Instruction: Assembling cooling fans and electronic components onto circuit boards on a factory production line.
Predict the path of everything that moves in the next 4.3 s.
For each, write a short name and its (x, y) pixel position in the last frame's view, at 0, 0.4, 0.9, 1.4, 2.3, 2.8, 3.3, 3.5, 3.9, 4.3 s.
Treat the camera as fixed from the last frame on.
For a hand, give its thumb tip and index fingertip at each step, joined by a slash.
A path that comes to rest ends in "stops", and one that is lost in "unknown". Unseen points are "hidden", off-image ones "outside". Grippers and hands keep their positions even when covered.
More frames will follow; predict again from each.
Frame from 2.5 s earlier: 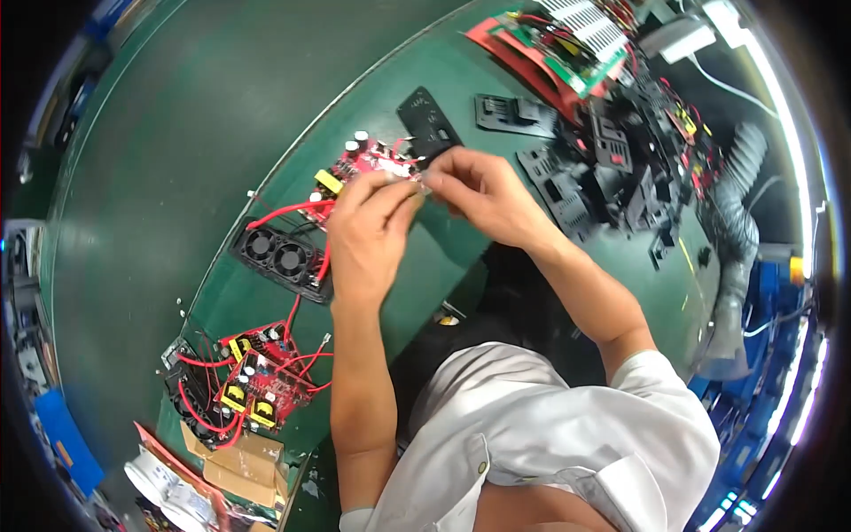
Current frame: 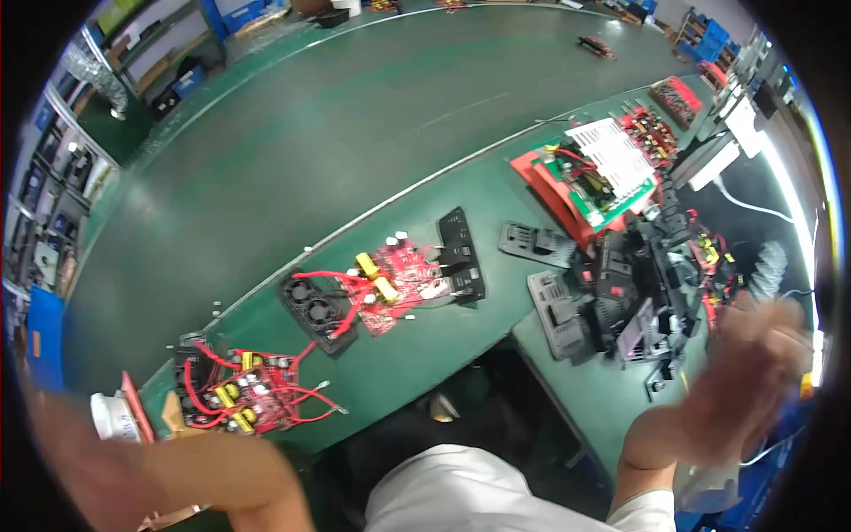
black dual cooling fan panel: (316, 313) (316, 313) (316, 313) (316, 313) (307, 325) (289, 286) (286, 286) (291, 287) (290, 292) (299, 321)
left hand: (107, 444)/(64, 286) (294, 264)/(292, 248) (381, 334)/(390, 308) (433, 314)/(435, 292) (310, 319)/(246, 281) (305, 297)/(264, 247) (305, 298)/(262, 254) (309, 302)/(266, 256) (303, 303)/(268, 264) (340, 302)/(318, 265)

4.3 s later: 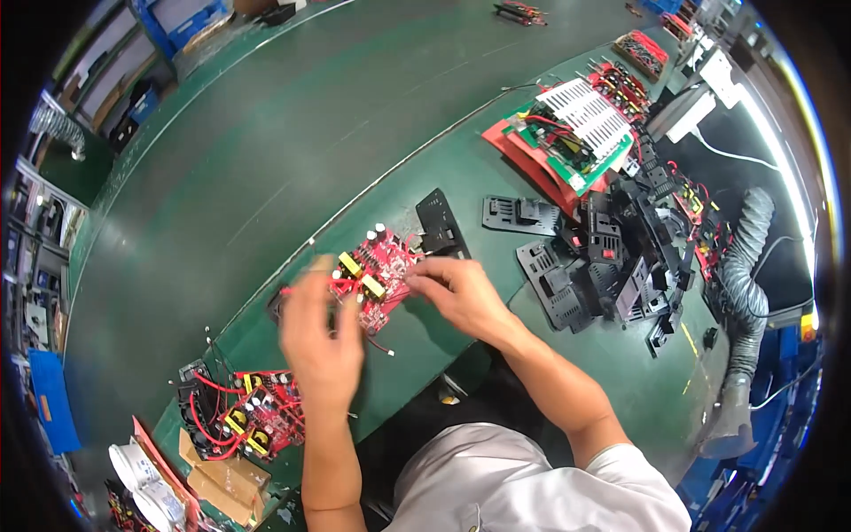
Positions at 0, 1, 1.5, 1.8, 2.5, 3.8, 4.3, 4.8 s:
red circuit board with yellow transformers: (376, 275) (376, 275) (376, 265) (378, 264) (378, 266) (367, 324) (402, 300) (406, 302)
black dual cooling fan panel: (279, 306) (279, 306) (279, 306) (279, 306) (279, 306) (377, 304) (394, 391) (391, 379)
black vented end panel with socket: (441, 229) (441, 229) (414, 240) (410, 243) (408, 243) (422, 255) (422, 255) (427, 246)
left hand: (345, 298)/(318, 262) (408, 296)/(409, 283) (413, 298)/(413, 283) (416, 300)/(412, 286) (413, 302)/(410, 292) (389, 338)/(339, 271) (338, 331)/(344, 318) (386, 289)/(388, 269)
right hand: (413, 278)/(407, 274) (439, 283)/(444, 268) (442, 289)/(438, 262) (440, 295)/(435, 266) (434, 299)/(431, 269) (406, 325)/(394, 292) (439, 389)/(408, 369) (455, 270)/(458, 257)

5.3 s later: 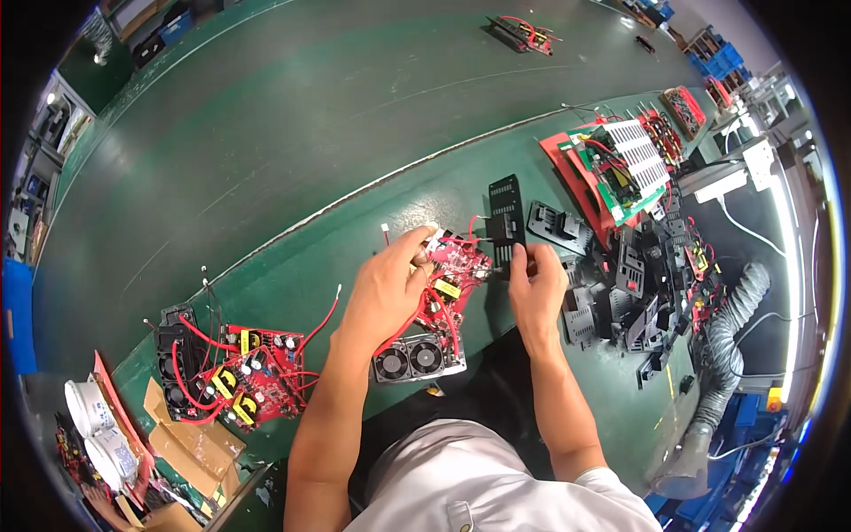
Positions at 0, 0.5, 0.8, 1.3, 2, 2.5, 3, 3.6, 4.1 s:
left hand: (429, 268)/(432, 233) (421, 266)/(423, 239) (426, 272)/(422, 236) (426, 263)/(430, 249) (419, 263)/(427, 251) (370, 246)/(389, 204) (424, 274)/(438, 253) (428, 277)/(434, 256) (425, 277)/(429, 265)
right hand: (518, 247)/(525, 251) (463, 284)/(456, 262) (438, 270)/(438, 255) (440, 278)/(444, 265) (453, 282)/(438, 269) (468, 271)/(469, 258) (466, 280)/(459, 265) (451, 283)/(452, 269) (456, 253)/(460, 252)

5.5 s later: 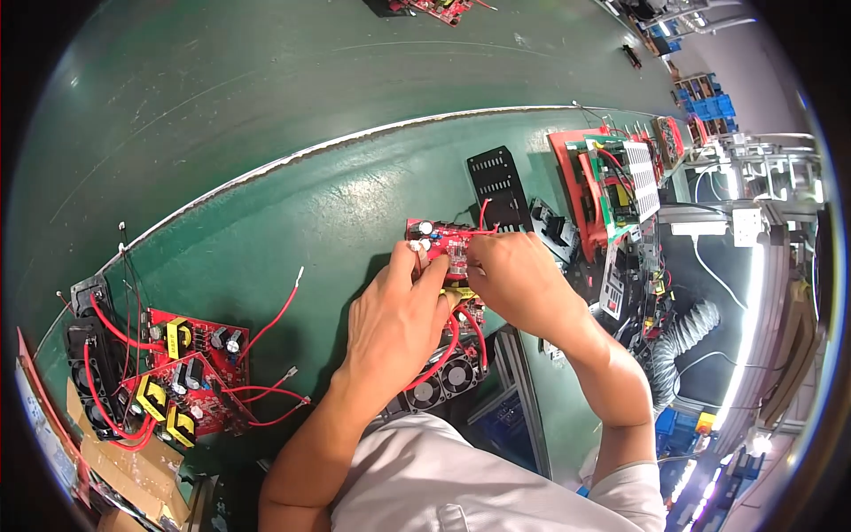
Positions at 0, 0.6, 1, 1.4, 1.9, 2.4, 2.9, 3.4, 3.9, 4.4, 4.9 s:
right hand: (480, 266)/(487, 266) (480, 266)/(485, 263) (480, 265)/(486, 262) (481, 263)/(485, 258) (478, 265)/(480, 258) (479, 265)/(482, 259) (476, 263)/(477, 256) (474, 268)/(474, 258) (462, 264)/(467, 256) (421, 296)/(423, 279) (428, 291)/(429, 275)

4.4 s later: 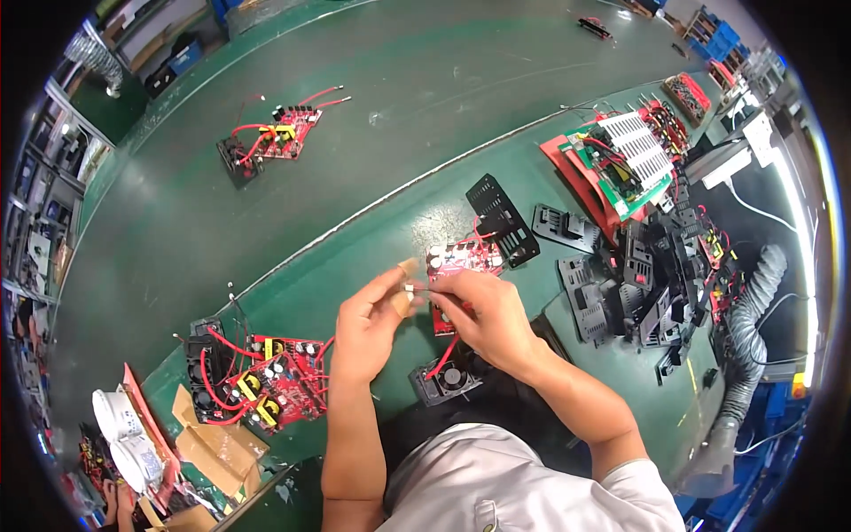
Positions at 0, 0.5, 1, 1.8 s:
left hand: (403, 292)/(408, 264) (413, 287)/(410, 258) (419, 286)/(427, 271) (458, 309)/(442, 265)
right hand: (437, 300)/(436, 286) (439, 294)/(434, 281) (446, 297)/(440, 284) (487, 275)/(491, 272)

